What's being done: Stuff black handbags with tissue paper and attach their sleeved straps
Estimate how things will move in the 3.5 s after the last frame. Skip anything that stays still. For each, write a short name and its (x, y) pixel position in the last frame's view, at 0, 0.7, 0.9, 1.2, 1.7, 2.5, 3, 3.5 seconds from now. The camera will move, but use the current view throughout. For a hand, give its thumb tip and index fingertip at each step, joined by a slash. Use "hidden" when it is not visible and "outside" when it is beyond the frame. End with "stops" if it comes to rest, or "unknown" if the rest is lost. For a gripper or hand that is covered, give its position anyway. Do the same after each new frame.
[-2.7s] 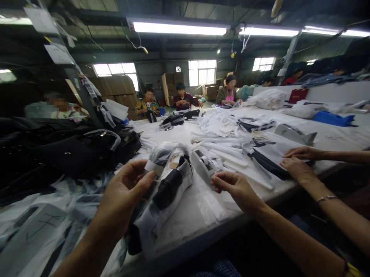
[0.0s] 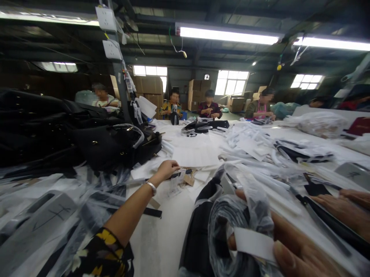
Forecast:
black handbag with tissue paper and coiled strap: (223, 231) outside outside outside outside outside outside outside
paper hang tag with string: (179, 177) (191, 151) (201, 172) (203, 172) (199, 226) (163, 236) (174, 243) outside
left hand: (181, 167)/(179, 166) (208, 118)/(209, 115) (234, 113)/(232, 109) (222, 123)/(222, 113) (226, 151)/(232, 136) (105, 221)/(96, 229) (108, 226)/(111, 222) outside/(196, 255)
right hand: (271, 242)/(234, 199) (217, 159)/(215, 125) (207, 163)/(206, 121) (211, 176)/(198, 163) (214, 234)/(225, 160) (137, 221)/(138, 230) (159, 221)/(155, 224) (183, 268)/outside

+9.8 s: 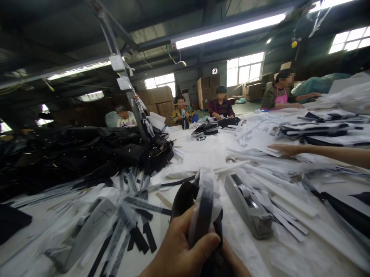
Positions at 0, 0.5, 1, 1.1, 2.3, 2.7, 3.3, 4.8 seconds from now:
black handbag with plastic-wrapped handle: (197, 215) (186, 225) (195, 210) (198, 214) (191, 216) stops
clear plastic strap sleeve: hidden hidden hidden hidden hidden hidden (88, 236) outside
right hand: (218, 232)/(201, 221) (209, 252)/(201, 229) (211, 238)/(211, 215) (214, 239)/(213, 219) outside unknown

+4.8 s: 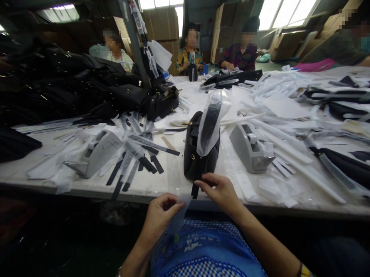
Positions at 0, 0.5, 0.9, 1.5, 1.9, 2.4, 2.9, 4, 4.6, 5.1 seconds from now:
clear plastic strap sleeve: (179, 214) (178, 214) (179, 216) (178, 216) (177, 215) (176, 214) (177, 214) (181, 211) (193, 184) (189, 167)
left hand: (184, 203)/(180, 205) (181, 209)/(180, 208) (181, 209)/(180, 207) (182, 210)/(180, 208) (181, 207)/(178, 205) (180, 207)/(177, 206) (181, 208)/(179, 207) (182, 207)/(180, 207) (192, 174)/(193, 175) unknown
right hand: (196, 182)/(199, 187) (194, 182)/(194, 186) (193, 182)/(194, 187) (193, 182)/(193, 184) (193, 182)/(194, 186) (194, 182)/(195, 186) (194, 183)/(194, 186) (193, 183)/(196, 189) (204, 173)/(202, 185) (195, 168)/(196, 171)

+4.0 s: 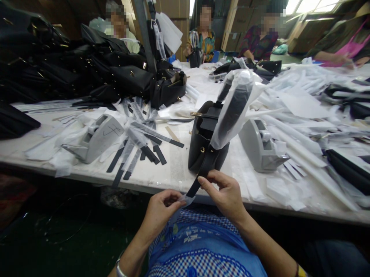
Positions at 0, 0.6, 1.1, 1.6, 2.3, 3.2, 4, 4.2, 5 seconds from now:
clear plastic strap sleeve: (183, 205) (199, 179) (196, 161) (201, 170) (205, 171) (196, 171) (198, 168) (198, 170) (203, 173)
left hand: (185, 201)/(183, 201) (199, 168)/(200, 169) unknown
right hand: (200, 179)/(202, 185) (213, 169)/(209, 181) (203, 163)/(202, 166) (205, 158)/(206, 168) (207, 160)/(208, 177) (283, 145)/(279, 147) (288, 167)/(280, 170) (265, 172)/(258, 175) (207, 174)/(203, 178)

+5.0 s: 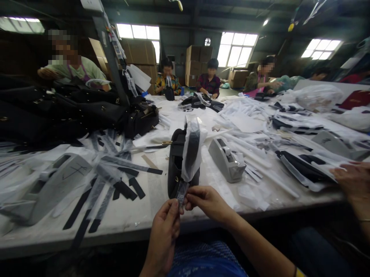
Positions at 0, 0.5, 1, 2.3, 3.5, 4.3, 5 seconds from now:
black handbag with plastic-wrapped handle: (184, 165) (184, 165) (184, 165) (192, 176) (196, 174) stops
clear plastic strap sleeve: hidden hidden hidden hidden hidden (47, 188) (184, 230)
left hand: (179, 200)/(182, 204) (182, 200)/(184, 215) (183, 201)/(186, 214) (156, 191)/(144, 175) (123, 189)/(127, 185) (69, 190)/(65, 193) (187, 227)/(186, 216)
right hand: (184, 197)/(182, 202) (180, 194)/(177, 198) (183, 219)/(174, 194) (188, 66)/(194, 83) (200, 208)/(199, 206) (200, 211)/(200, 218) (193, 214)/(188, 223)

